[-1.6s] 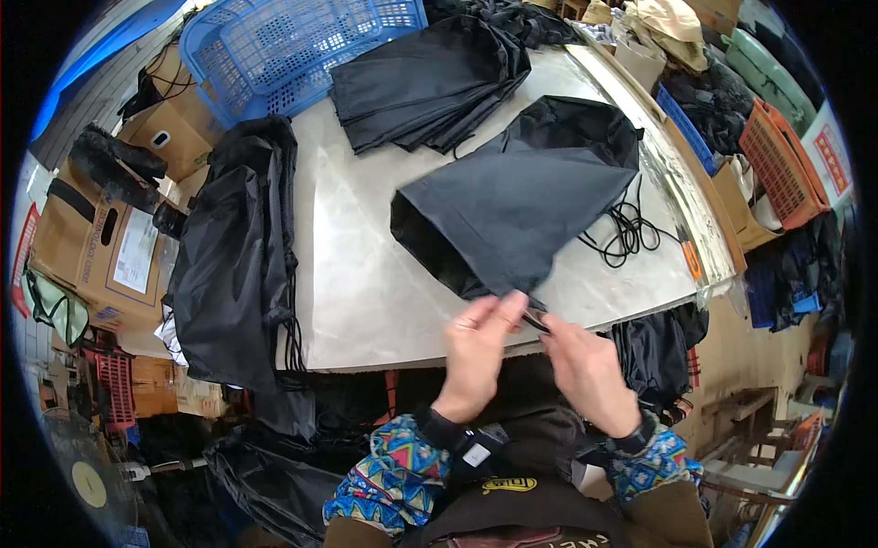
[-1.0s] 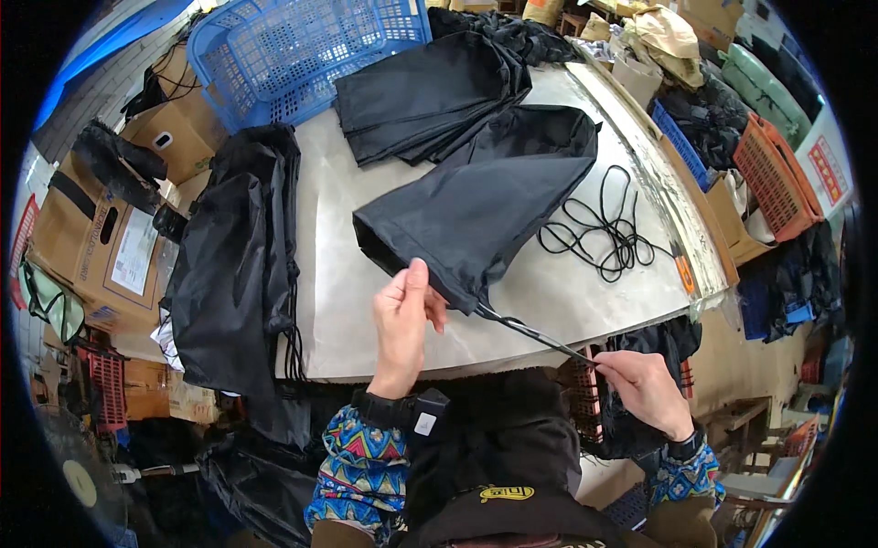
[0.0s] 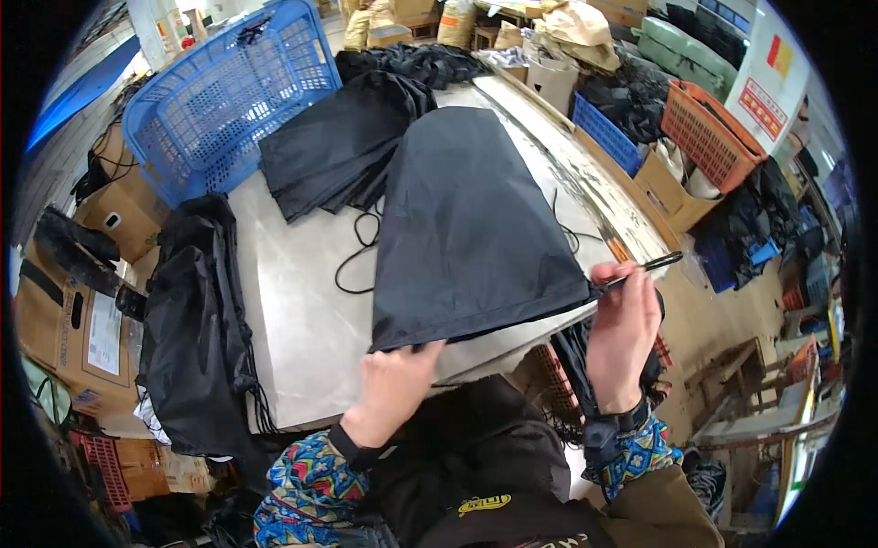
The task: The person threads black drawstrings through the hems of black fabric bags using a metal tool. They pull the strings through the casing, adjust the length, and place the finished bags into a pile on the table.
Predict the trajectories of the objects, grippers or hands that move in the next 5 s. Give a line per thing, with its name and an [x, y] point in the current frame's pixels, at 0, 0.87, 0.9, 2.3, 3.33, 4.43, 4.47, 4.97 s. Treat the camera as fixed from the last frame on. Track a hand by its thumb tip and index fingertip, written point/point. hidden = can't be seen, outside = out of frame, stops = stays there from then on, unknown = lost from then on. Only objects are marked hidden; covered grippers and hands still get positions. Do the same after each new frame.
black fabric bag: [466, 233] [436, 276] [436, 275] [391, 246] [431, 260] [487, 259] [486, 260] [486, 252]
metal wire threading tool: [645, 266] [487, 353] [487, 352] [495, 363] [425, 319] [638, 272] [613, 273] [516, 323]
black drawstring: [357, 260] [337, 380] [338, 378] [425, 343] [331, 325] [295, 299] [295, 299] [339, 277]
left hand: [415, 356]/[425, 344] [489, 395]/[478, 395] [485, 389]/[477, 391] [378, 333]/[389, 336] [453, 338]/[453, 331] [455, 329]/[457, 335] [460, 340]/[450, 343] [519, 351]/[521, 328]
right hand: [647, 273]/[624, 270] [501, 376]/[491, 379] [499, 379]/[490, 378] [542, 378]/[534, 360] [517, 374]/[517, 373] [648, 283]/[643, 255] [620, 288]/[609, 260] [544, 332]/[530, 318]

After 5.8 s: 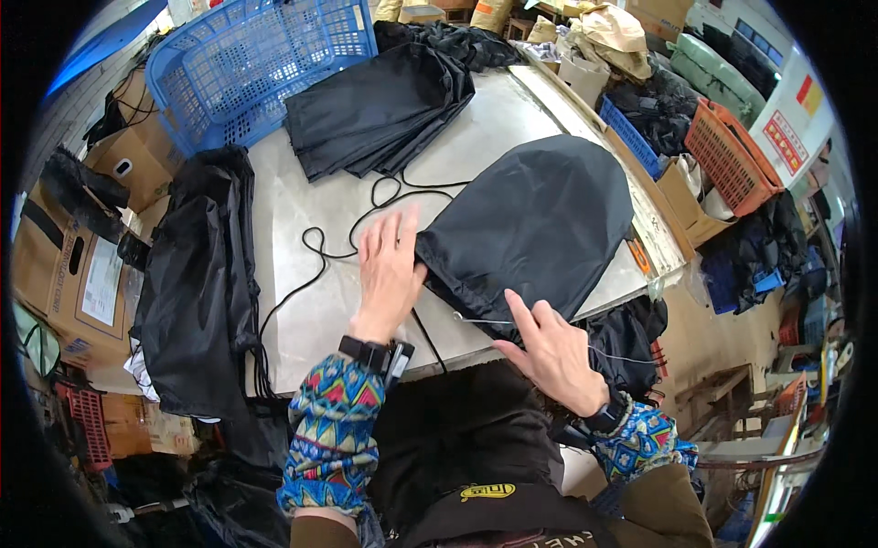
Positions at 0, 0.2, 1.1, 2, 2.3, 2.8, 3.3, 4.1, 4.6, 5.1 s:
black fabric bag: [528, 233] [464, 214] [344, 219] [368, 215] stops
metal wire threading tool: [542, 330] [569, 326] [506, 260] [582, 263] [615, 265] [621, 288] [626, 309] [583, 355] [481, 359] [486, 367]
black drawstring: [574, 233] [574, 233] [548, 236] [539, 300] [516, 306] [461, 312] [524, 324] [478, 337] [574, 282] [455, 344]
left hand: [405, 258]/[410, 219] [341, 269]/[343, 245] [358, 334]/[351, 304] [414, 449]/[426, 461] [256, 430]/[275, 441] [228, 461]/[256, 457] [229, 413]/[253, 400] [363, 336]/[382, 304] [445, 354]/[456, 347] [442, 359]/[449, 358]
right hand: [518, 334]/[515, 297] [542, 326]/[539, 297] [529, 266]/[528, 260] [527, 335]/[516, 290] [597, 253]/[585, 268] [577, 260]/[565, 242] [608, 308]/[604, 309] [570, 349]/[566, 357] [504, 375]/[491, 365] [509, 385]/[501, 368]

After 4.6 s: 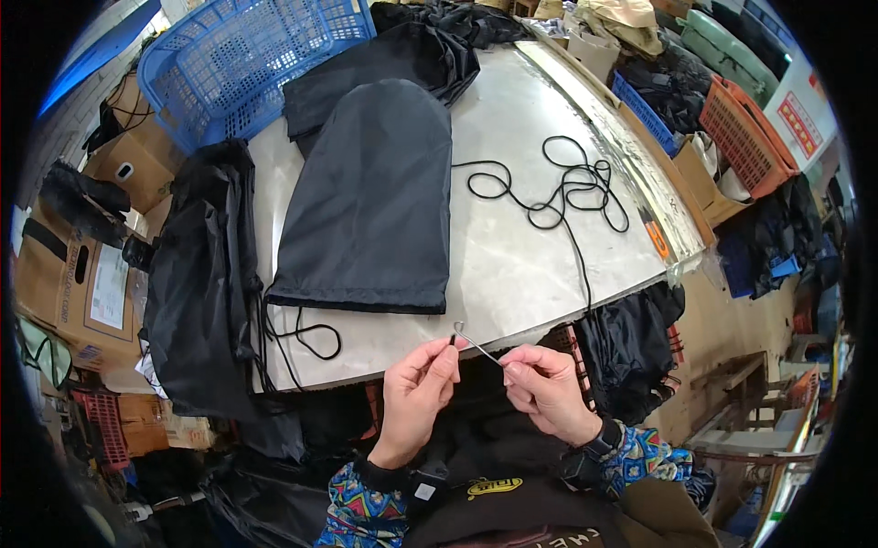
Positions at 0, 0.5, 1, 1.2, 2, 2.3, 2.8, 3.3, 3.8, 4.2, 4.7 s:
metal wire threading tool: [487, 355] [492, 363] [489, 368] [488, 368] [543, 370] [524, 359] [577, 304] [628, 325] [617, 325] [634, 344] [598, 334]
black drawstring: [584, 281] [452, 352] [452, 351] [453, 349] [502, 355] hidden hidden hidden hidden hidden hidden
left hand: [449, 350]/[460, 342] [445, 356]/[453, 354] [446, 356]/[455, 355] [447, 358]/[454, 350] [466, 353]/[472, 350] [479, 359]/[496, 338] [491, 380]/[493, 378] [506, 392]/[507, 382] [466, 367]/[475, 360] [478, 263]/[479, 258] [561, 301]/[556, 298]
right hand: [512, 371]/[498, 362] [516, 382]/[508, 365] [513, 388]/[504, 367] [510, 391]/[501, 369] [557, 385]/[551, 386] [539, 370]/[539, 362] [585, 328]/[577, 329] [635, 339]/[629, 338] [627, 344]/[623, 341] [639, 363]/[633, 362] [601, 345]/[596, 340]

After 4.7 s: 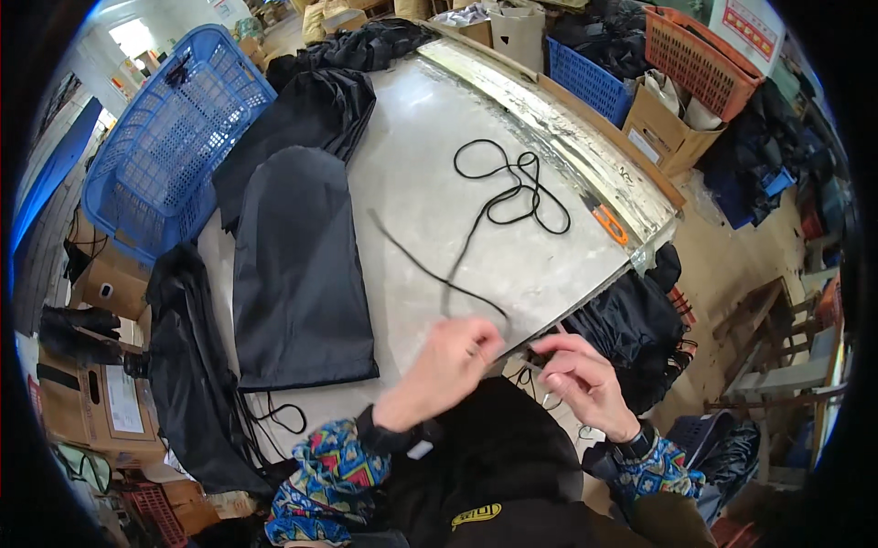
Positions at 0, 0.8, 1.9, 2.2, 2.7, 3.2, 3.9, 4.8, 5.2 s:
black fabric bag: [299, 271] [299, 271] [299, 271] [299, 271] [299, 271] [299, 271] [299, 271] [322, 294] [320, 303]
metal wire threading tool: [542, 367] [467, 405] [427, 419] [425, 425] [430, 432] [431, 431] [439, 469] [394, 382] [387, 388]
black drawstring: [480, 226] [500, 233] [476, 253] [477, 255] [480, 254] [482, 254] [471, 262] [435, 247] [428, 252]
left hand: [494, 338]/[489, 335] [462, 244]/[446, 244] [391, 420]/[402, 410] [391, 424]/[399, 409] [396, 429]/[404, 407] [402, 430]/[399, 410] [368, 410]/[375, 403] [365, 389]/[375, 407] [351, 403]/[368, 412]
right hand: [547, 379]/[540, 374] [489, 409]/[486, 401] [455, 435]/[440, 421] [452, 439]/[431, 424] [458, 443]/[437, 431] [460, 442]/[441, 429] [460, 473]/[450, 470] [410, 408]/[409, 390] [406, 409]/[402, 397]

